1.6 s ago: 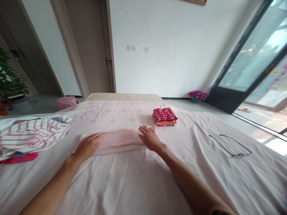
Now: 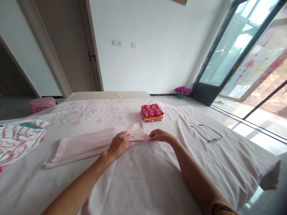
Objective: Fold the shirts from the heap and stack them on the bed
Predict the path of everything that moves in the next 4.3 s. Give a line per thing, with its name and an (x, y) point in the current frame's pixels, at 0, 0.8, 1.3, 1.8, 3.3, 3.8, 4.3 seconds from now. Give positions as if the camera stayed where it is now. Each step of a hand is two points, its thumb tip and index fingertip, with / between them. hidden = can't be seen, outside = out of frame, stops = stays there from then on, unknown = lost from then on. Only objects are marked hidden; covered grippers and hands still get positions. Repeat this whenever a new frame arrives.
pale pink shirt: (102, 144) (101, 142) (100, 142) (100, 142) (104, 141) (104, 140) (118, 137)
left hand: (133, 143)/(135, 137) (131, 131)/(130, 132) (134, 135)/(134, 134) (144, 146)/(146, 135) (67, 145)/(59, 139) unknown
right hand: (151, 140)/(150, 139) (148, 132)/(145, 128) (144, 134)/(143, 132) (145, 125)/(142, 121) (132, 131)/(135, 124) stops

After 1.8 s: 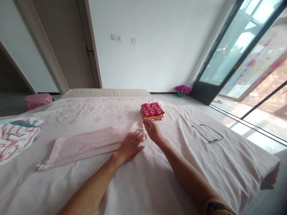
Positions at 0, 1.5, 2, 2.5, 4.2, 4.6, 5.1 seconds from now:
pale pink shirt: (98, 142) (103, 140) (102, 140) (118, 137) (120, 136) (110, 140) (111, 140)
left hand: (144, 146)/(146, 136) (63, 145)/(54, 139) unknown
right hand: (145, 125)/(143, 120) (132, 130)/(135, 123) (133, 131)/(135, 124) (133, 131)/(135, 124) (132, 131)/(132, 126) (122, 142)/(120, 133) (123, 142)/(121, 133)

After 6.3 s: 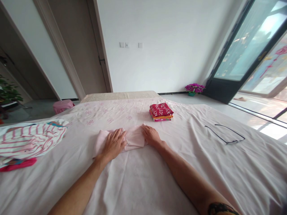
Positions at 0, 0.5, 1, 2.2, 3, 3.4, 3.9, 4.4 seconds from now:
pale pink shirt: (127, 139) (125, 139) (120, 140) (140, 133) (139, 134) (141, 135) (139, 136) (138, 137)
left hand: (126, 141)/(127, 132) (121, 136)/(122, 130) (105, 138)/(103, 136) (140, 121)/(133, 116) (131, 144)/(138, 134) (140, 131)/(140, 125) (138, 133)/(138, 127) unknown
right hand: (143, 131)/(141, 127) (140, 131)/(139, 125) (124, 144)/(121, 134) (143, 120)/(137, 126) (144, 128)/(144, 125) (145, 127)/(146, 123) (141, 132)/(140, 126) (146, 131)/(146, 127)

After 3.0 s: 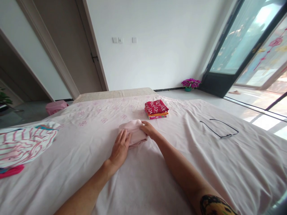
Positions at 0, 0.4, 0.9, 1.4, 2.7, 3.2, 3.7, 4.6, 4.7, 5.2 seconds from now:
pale pink shirt: (134, 133) (135, 134) (134, 135) (133, 136) (128, 137) (125, 135) stops
left hand: (124, 144)/(132, 133) (134, 130)/(134, 124) (132, 132)/(132, 126) unknown
right hand: (139, 127)/(139, 124) (140, 125)/(140, 121) (135, 131)/(134, 125) (140, 130)/(141, 126) (136, 134)/(131, 134) (135, 137)/(133, 135) (136, 144)/(132, 140) (134, 130)/(129, 126) (131, 132)/(128, 125) (132, 134)/(130, 127)

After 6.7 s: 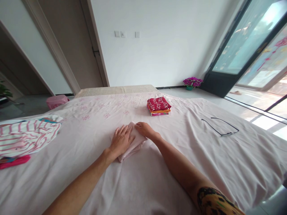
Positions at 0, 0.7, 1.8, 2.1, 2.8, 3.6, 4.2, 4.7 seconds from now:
pale pink shirt: (133, 142) (131, 135) (127, 141) (127, 142) (130, 135) (130, 134) (131, 135) (130, 137)
left hand: (133, 136)/(132, 129) (131, 139)/(132, 142) (122, 134)/(121, 141) (123, 134)/(122, 140) (138, 145)/(136, 142) (130, 142)/(131, 141) (134, 143)/(134, 145) (134, 146)/(134, 135)
right hand: (136, 126)/(137, 130) (139, 124)/(138, 124) (136, 141)/(133, 142) (136, 140)/(131, 142) (148, 133)/(144, 135) (143, 143)/(144, 143) (145, 129)/(144, 130) (133, 134)/(131, 127)

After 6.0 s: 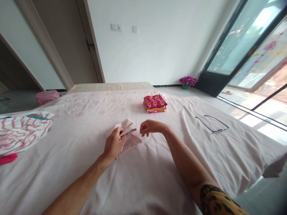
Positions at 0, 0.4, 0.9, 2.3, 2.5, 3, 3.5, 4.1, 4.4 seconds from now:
left hand: (125, 134)/(124, 133) (119, 132)/(118, 132) (116, 133)/(114, 133) (127, 144)/(130, 137) (125, 147)/(133, 136) (128, 146)/(133, 137) (128, 144)/(128, 140) (128, 140)/(126, 139) (127, 141)/(126, 140)
right hand: (143, 135)/(142, 135) (138, 142)/(132, 137) (138, 139)/(130, 135) (142, 140)/(137, 134) (145, 138)/(138, 132) (137, 135)/(128, 130) (134, 141)/(131, 138) (131, 143)/(129, 137) (132, 140)/(130, 137)

